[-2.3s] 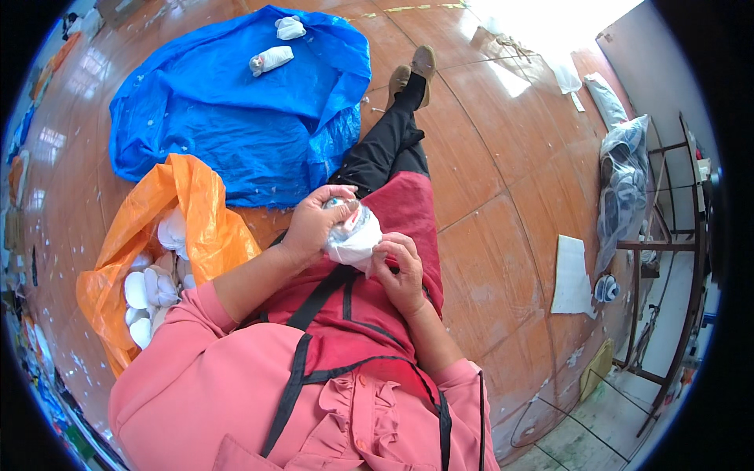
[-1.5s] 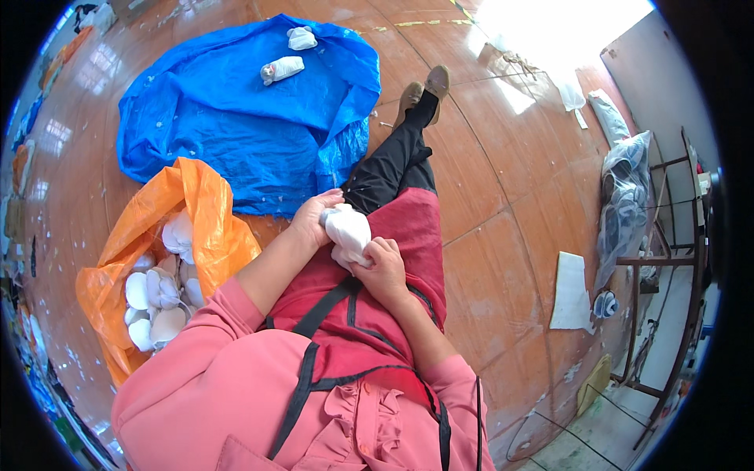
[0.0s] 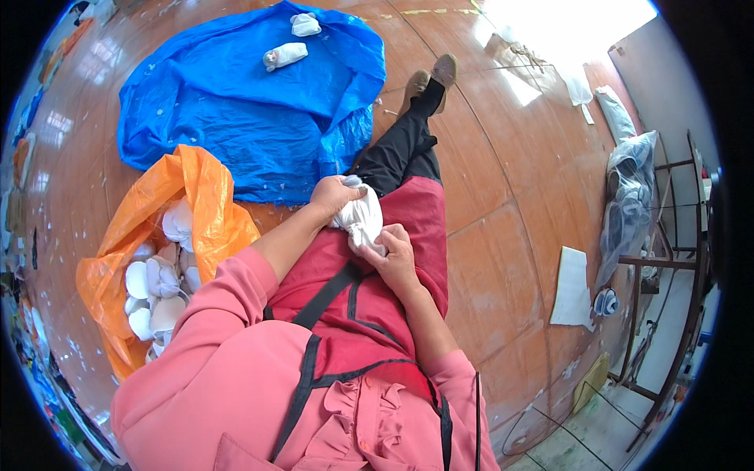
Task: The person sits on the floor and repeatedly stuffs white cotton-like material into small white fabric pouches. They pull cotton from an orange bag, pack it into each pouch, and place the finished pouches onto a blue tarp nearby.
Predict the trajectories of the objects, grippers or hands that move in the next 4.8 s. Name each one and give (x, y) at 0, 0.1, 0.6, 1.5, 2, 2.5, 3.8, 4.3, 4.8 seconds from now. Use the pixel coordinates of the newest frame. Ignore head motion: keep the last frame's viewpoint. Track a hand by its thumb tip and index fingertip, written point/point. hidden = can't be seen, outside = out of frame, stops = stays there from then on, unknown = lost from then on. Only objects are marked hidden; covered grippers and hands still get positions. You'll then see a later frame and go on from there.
white fabric pouch with gray doll face: (360, 215) (360, 218) (362, 220) (372, 238) (362, 226) (367, 229) (354, 243) (354, 248) (369, 244)
left hand: (367, 192)/(360, 189) (365, 193)/(358, 190) (356, 188)/(353, 190) (361, 229)/(371, 229) (347, 214)/(358, 212) (346, 219)/(362, 217) (330, 247)/(337, 239) (328, 237)/(337, 233) (339, 232)/(350, 213)
right hand: (365, 249)/(377, 245) (364, 256)/(379, 250) (377, 244)/(391, 245) (394, 236)/(402, 231) (403, 236)/(400, 223) (402, 232)/(412, 231) (401, 260)/(380, 243) (388, 271)/(368, 258) (414, 254)/(383, 251)

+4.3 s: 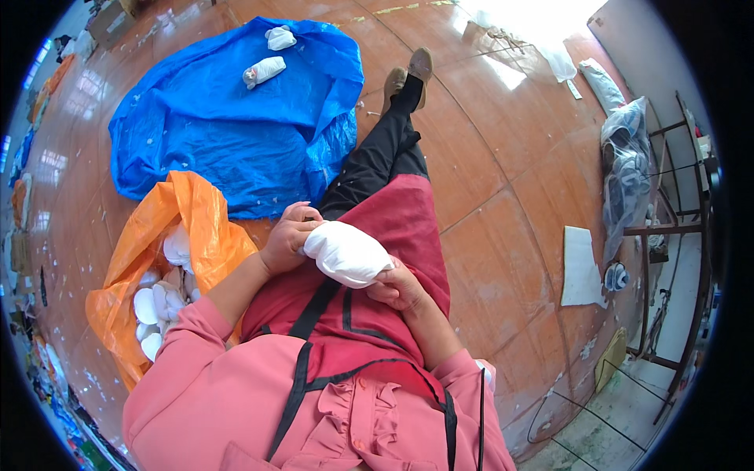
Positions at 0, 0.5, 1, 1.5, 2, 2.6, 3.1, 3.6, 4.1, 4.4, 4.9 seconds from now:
white fabric pouch with gray doll face: (346, 253) (361, 248) (372, 234) (375, 231) (377, 235) (384, 229) (398, 229) (397, 256) (388, 241) (375, 234) (366, 241)
left hand: (321, 245)/(329, 240) (332, 239)/(339, 219) (357, 253)/(354, 236) (369, 249)/(373, 244) (367, 268)/(371, 264) (376, 263)/(384, 256) (386, 258)/(395, 244) (391, 275)/(402, 243) (378, 249)/(383, 238) (372, 234)/(372, 225) (357, 219)/(364, 214)
right hand: (381, 272)/(361, 262) (406, 253)/(376, 253) (408, 244)/(378, 237) (403, 242)/(380, 231) (401, 241)/(388, 233) (397, 247)/(390, 228) (406, 252)/(400, 230) (419, 253)/(393, 236) (406, 254)/(396, 244) (387, 257)/(391, 251) (397, 248)/(397, 248)

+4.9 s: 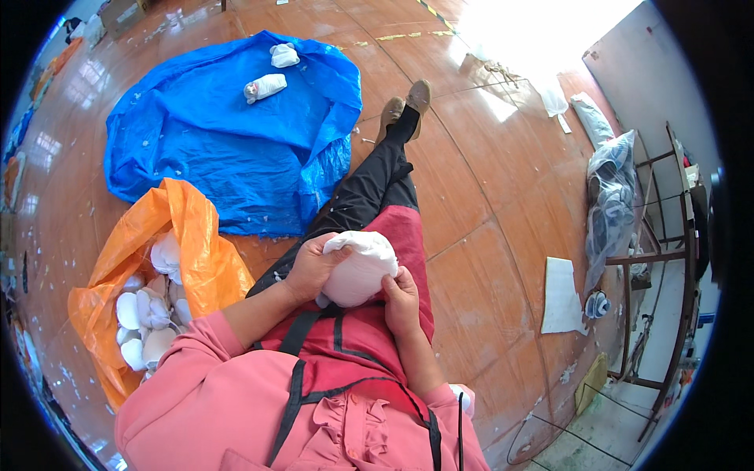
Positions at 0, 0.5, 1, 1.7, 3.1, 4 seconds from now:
white fabric pouch with gray doll face: (356, 267) (361, 275) (360, 269) (351, 274) (358, 254) (370, 279)
left hand: (348, 246)/(355, 241) (358, 281)/(364, 264) (353, 268)/(363, 256) (350, 265)/(360, 254) (367, 259)/(348, 207) (364, 293)/(360, 282)
right hand: (385, 275)/(385, 275) (389, 278)/(383, 270) (391, 285)/(381, 268) (375, 286)/(358, 282) (372, 275)/(400, 236) (385, 260)/(387, 235)

